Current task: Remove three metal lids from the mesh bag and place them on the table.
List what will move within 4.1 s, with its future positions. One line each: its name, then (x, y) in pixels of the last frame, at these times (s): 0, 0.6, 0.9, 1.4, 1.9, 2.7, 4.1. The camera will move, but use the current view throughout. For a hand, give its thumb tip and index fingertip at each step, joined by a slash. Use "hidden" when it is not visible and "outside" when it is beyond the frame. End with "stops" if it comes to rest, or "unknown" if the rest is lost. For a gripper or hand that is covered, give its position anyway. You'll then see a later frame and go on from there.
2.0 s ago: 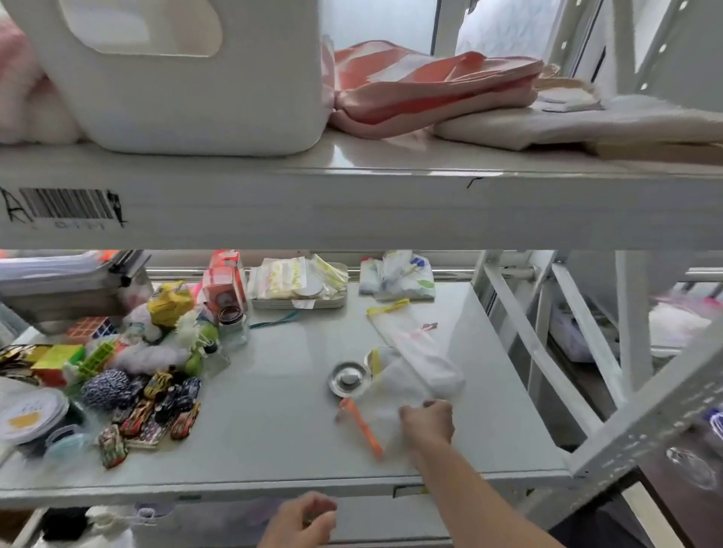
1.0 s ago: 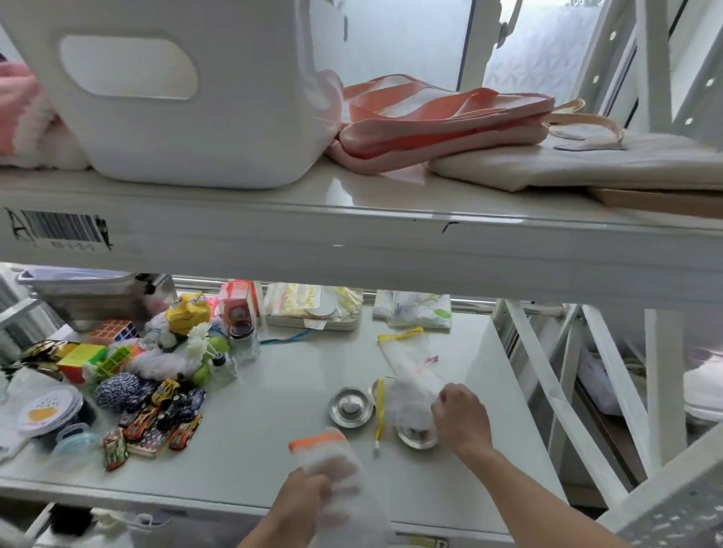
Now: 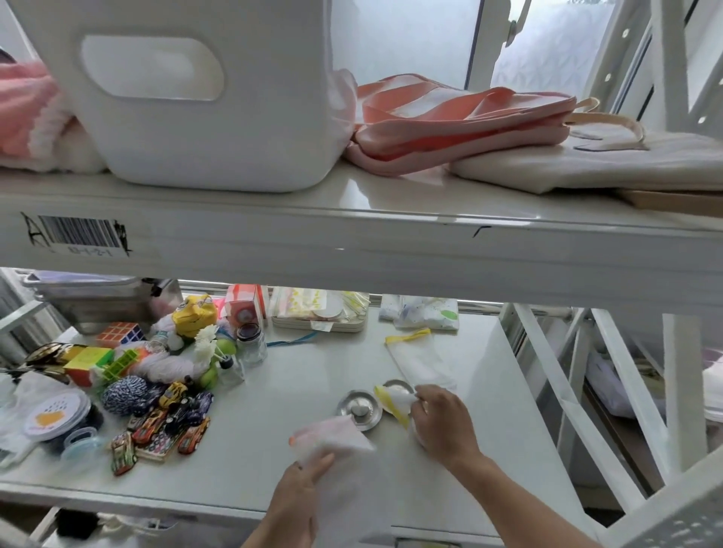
mesh bag with pink trim: (343, 475) (355, 491) (338, 489) hidden hidden hidden hidden
mesh bag with yellow trim: (409, 412) (350, 463) (333, 470) (329, 475) (333, 473) hidden hidden
mesh bag with yellow trim: (420, 359) (420, 359) (420, 359) (418, 361) (380, 373) (327, 470) (294, 454)
medium metal lid: (359, 410) (359, 410) (359, 410) (359, 410) (359, 410) (359, 410) (303, 455)
large metal lid: (432, 431) (432, 431) (430, 427) (433, 432) (433, 432) (432, 426) (295, 464)
left hand: (333, 460)/(342, 459) (363, 447)/(367, 460) (332, 477)/(340, 475) (345, 487)/(342, 472) (324, 459)/(345, 461) (323, 469)/(338, 454) (290, 426)/(322, 437)
right hand: (421, 410)/(420, 420) (371, 458)/(379, 480) (413, 429)/(435, 394) (433, 376)/(455, 381) (407, 379)/(389, 368) (418, 439)/(435, 407) (290, 488)/(302, 427)

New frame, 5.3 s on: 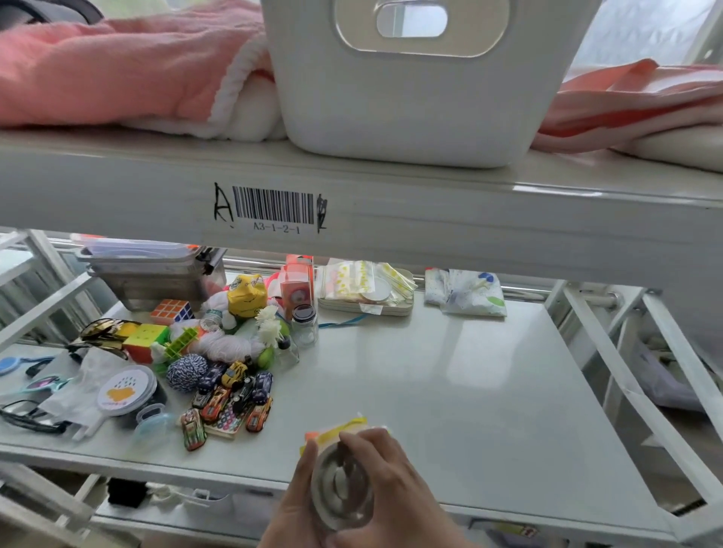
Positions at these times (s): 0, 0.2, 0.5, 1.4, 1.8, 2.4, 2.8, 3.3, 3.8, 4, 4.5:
mesh bag with yellow trim: hidden hidden (371, 533) outside (342, 541) (364, 459) (352, 451) (346, 460) (337, 466) (339, 471) (346, 476)
small metal lid: (342, 484) (349, 517) outside outside (408, 378) (394, 353) stops
medium metal lid: hidden hidden hidden hidden outside (354, 494) (348, 471) (375, 427) (395, 395) stops
large metal lid: hidden hidden hidden hidden outside (368, 480) (357, 468) (340, 463) (330, 474) (332, 477) (348, 486)

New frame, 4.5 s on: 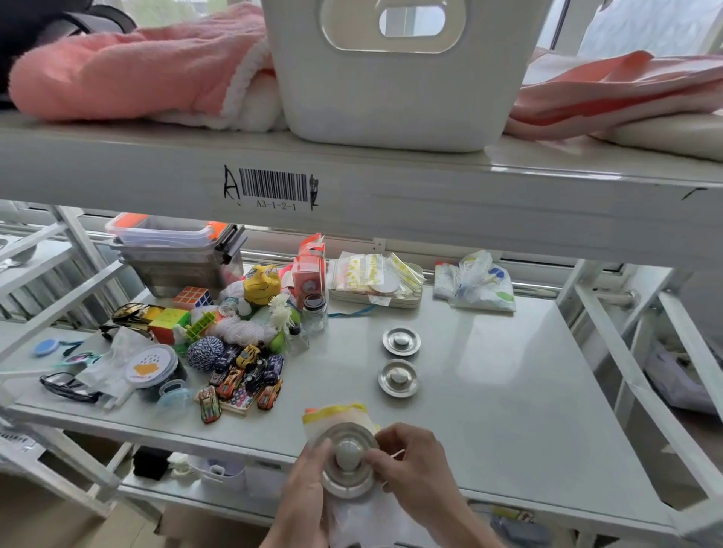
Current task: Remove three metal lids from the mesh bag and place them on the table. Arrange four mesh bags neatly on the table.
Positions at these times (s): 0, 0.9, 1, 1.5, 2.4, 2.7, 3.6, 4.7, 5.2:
mesh bag with orange trim: hidden hidden hidden hidden hidden (436, 465) (391, 476) hidden hidden
mesh bag with yellow trim: hidden hidden hidden hidden hidden (433, 445) (393, 464) (529, 399) (526, 361)
mesh bag with yellow trim: (346, 447) (310, 462) (314, 462) (346, 464) (435, 432) (468, 404) (463, 347) stops
large metal lid: (348, 459) (395, 429) stops
left hand: (332, 443)/(355, 447) (272, 459)/(284, 449) (273, 460)/(289, 450) (326, 446)/(340, 460) (365, 402)/(418, 388) (426, 430)/(435, 418) (390, 456)/(384, 464) unknown
right hand: (364, 459)/(372, 458) (411, 438)/(415, 447) (412, 440)/(414, 451) (370, 491)/(378, 486) (458, 406)/(450, 417) (493, 389)/(473, 391) (480, 360)/(489, 348) (538, 382)/(537, 384) (547, 373)/(546, 372)

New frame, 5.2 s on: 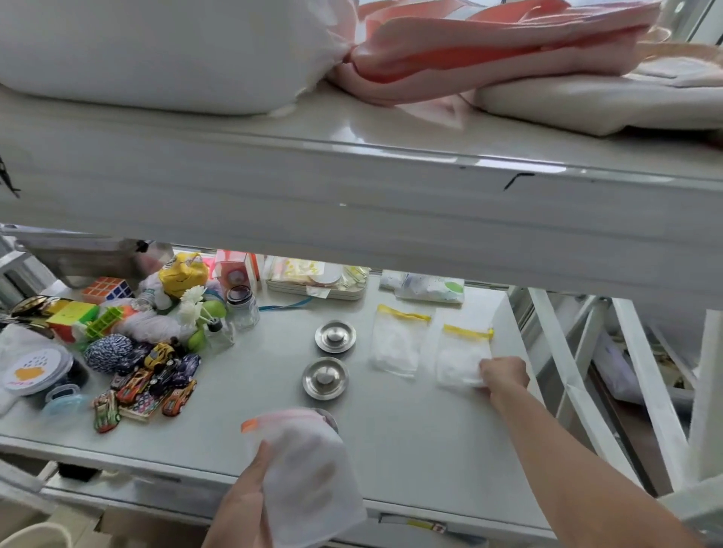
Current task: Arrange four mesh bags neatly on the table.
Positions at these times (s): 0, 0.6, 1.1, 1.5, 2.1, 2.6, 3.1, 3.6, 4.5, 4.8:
mesh bag with orange trim: hidden hidden (303, 507) (275, 511) (277, 521) (446, 498) (481, 451) stops
mesh bag with pink trim: hidden hidden (359, 498) (387, 434) (387, 433) (399, 433) stops
right hand: (484, 370)/(483, 369) (452, 388)/(455, 390) (380, 464)/(376, 472) (408, 426)/(409, 438) (410, 440)/(424, 435) (462, 469)/(461, 476) (506, 459)/(518, 439) (474, 534)/(483, 469) (480, 517)/(487, 464) (480, 517)/(486, 464)

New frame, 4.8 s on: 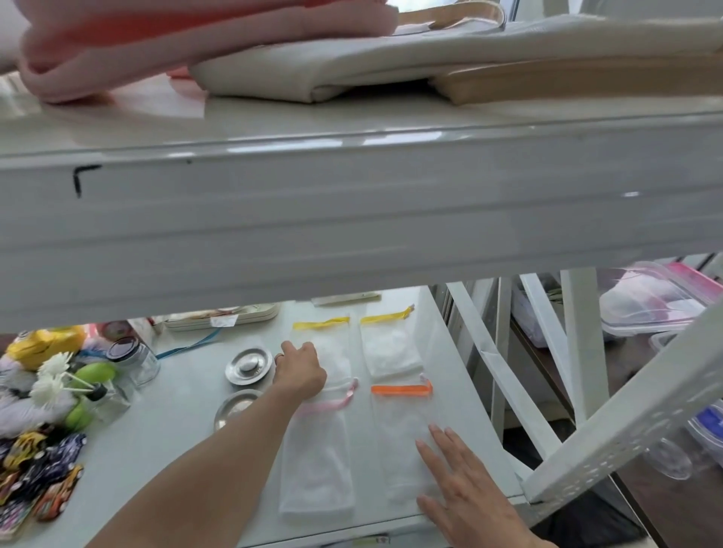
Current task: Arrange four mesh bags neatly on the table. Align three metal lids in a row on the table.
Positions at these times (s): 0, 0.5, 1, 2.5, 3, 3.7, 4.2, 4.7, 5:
small metal lid: (249, 365) (249, 365) (249, 365) (249, 362) (258, 353) (258, 351) (250, 353) stops
large metal lid: (225, 487) (225, 487) (225, 487) (232, 488) (236, 489) (250, 476) (251, 474) (247, 475) (245, 476)
left hand: (305, 368)/(307, 358) (322, 400)/(321, 386) (353, 514)/(346, 484) (240, 400)/(257, 365) (261, 391)/(271, 354) (269, 386)/(274, 352) (246, 397)/(253, 368) (240, 433)/(251, 398) (241, 429)/(250, 394)
right hand: (421, 513)/(421, 454) (424, 508)/(417, 462) (425, 488)/(420, 470) outside/(205, 545) outside outside/(225, 529) outside/(226, 535) outside/(222, 535) outside/(223, 537)

